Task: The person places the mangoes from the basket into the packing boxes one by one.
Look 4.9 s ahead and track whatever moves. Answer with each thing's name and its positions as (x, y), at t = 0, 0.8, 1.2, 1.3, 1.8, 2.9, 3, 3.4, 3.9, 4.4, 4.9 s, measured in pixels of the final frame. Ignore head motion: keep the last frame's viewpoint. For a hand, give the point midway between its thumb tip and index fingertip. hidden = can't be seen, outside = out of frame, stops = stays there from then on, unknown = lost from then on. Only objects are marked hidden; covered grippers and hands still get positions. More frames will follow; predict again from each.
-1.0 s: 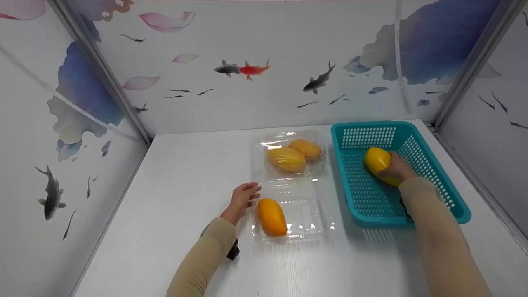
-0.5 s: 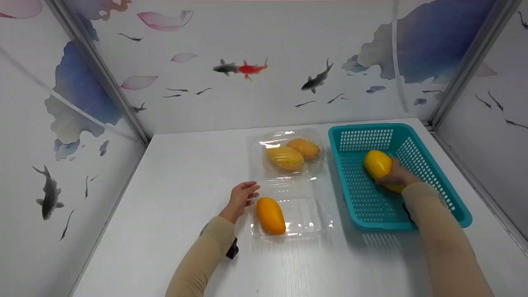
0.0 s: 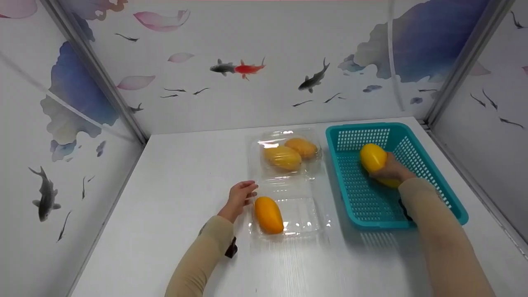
large yellow mango: (379, 164) (339, 145) (306, 163) (300, 171) (292, 201) (292, 208) (292, 208) (294, 210) stops
left hand: (260, 184) (260, 184) (259, 184) (259, 184) (260, 184) (259, 184) (259, 183) (259, 182) (257, 186) (255, 192) (253, 208)
right hand: (379, 165) (339, 147) (305, 164) (299, 172) (295, 199) (298, 210) (298, 209) (313, 199) (324, 200) (327, 207) (328, 217)

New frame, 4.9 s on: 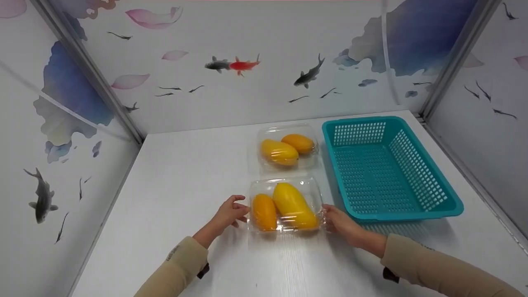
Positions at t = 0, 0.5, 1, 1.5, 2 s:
large yellow mango: (295, 206) (295, 206) (295, 201) (296, 194) hidden
clear plastic clamshell box: (286, 205) (286, 207) (286, 201) (288, 195) hidden
small orange mango: (264, 212) (264, 212) (265, 207) (266, 200) hidden
left hand: (252, 204) (258, 221) (260, 216) (260, 209) unknown

